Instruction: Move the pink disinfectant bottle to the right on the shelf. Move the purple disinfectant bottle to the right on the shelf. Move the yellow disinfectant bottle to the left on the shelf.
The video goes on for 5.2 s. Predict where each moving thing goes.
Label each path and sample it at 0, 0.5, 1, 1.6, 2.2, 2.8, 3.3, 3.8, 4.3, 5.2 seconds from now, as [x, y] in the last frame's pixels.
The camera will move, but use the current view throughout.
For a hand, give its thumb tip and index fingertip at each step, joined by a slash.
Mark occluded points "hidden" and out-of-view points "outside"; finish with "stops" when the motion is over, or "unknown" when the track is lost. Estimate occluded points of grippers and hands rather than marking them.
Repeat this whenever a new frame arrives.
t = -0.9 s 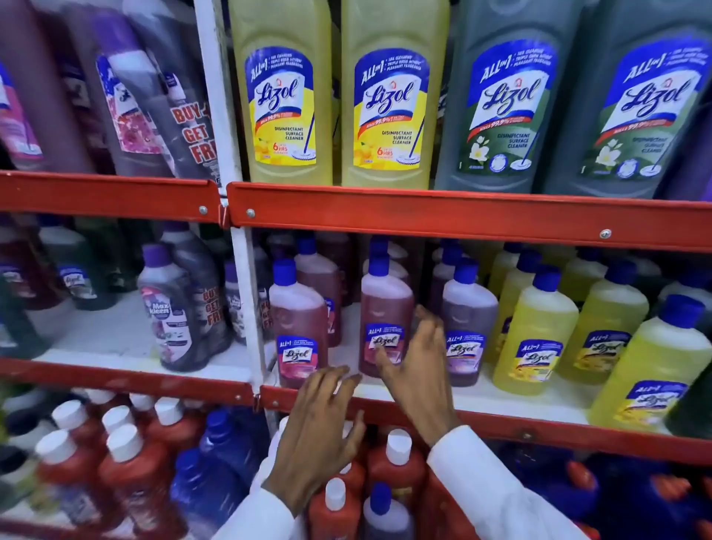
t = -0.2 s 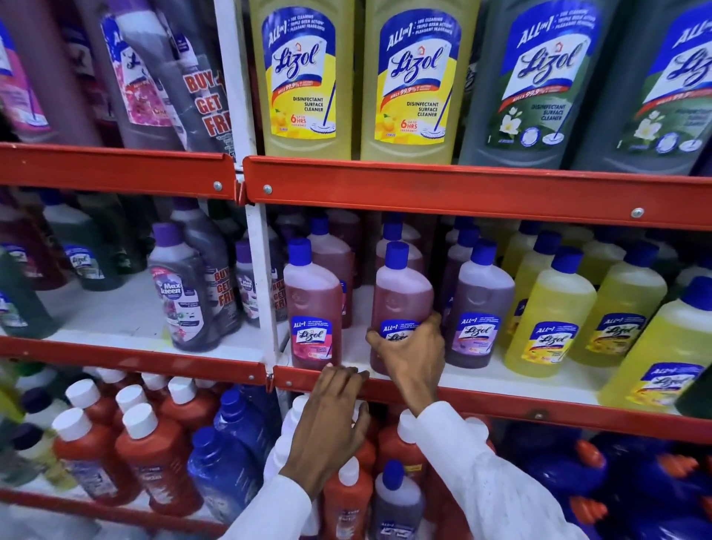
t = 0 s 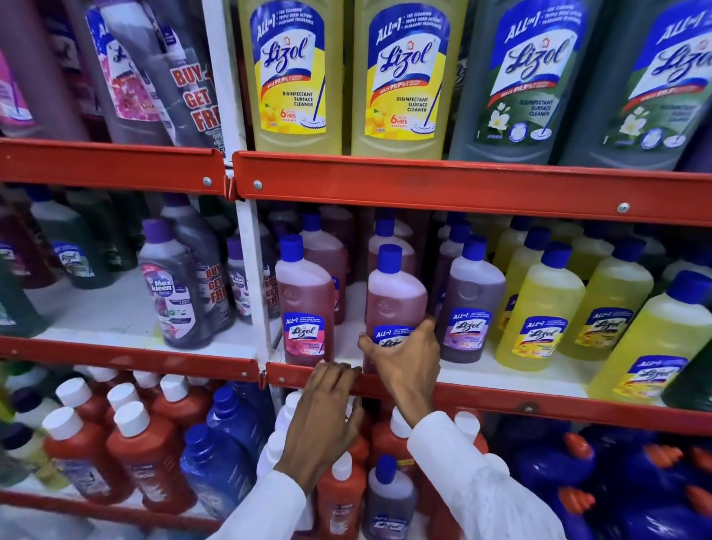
small purple Lizol bottle: [471, 303] [471, 303] [474, 303] [477, 323] stops
small yellow Lizol bottle: [542, 311] [542, 311] [542, 311] [542, 311] [542, 308] [557, 332] stops
left hand: [357, 401]/[358, 376] [359, 398]/[360, 373] [360, 396]/[360, 375] [361, 397]/[358, 378] [362, 397]/[357, 377] [363, 395]/[359, 379] [381, 368]/[363, 338] [382, 366]/[372, 339] [382, 363]/[380, 351] [535, 396]/[528, 353]
right hand: [361, 335]/[414, 322] [442, 327]/[483, 319] [432, 329]/[488, 324] [434, 353]/[492, 341] [496, 335]/[559, 333] [508, 361]/[572, 360] [436, 374]/[440, 341] [410, 383]/[408, 345] [465, 376]/[471, 364] [549, 394]/[586, 358]

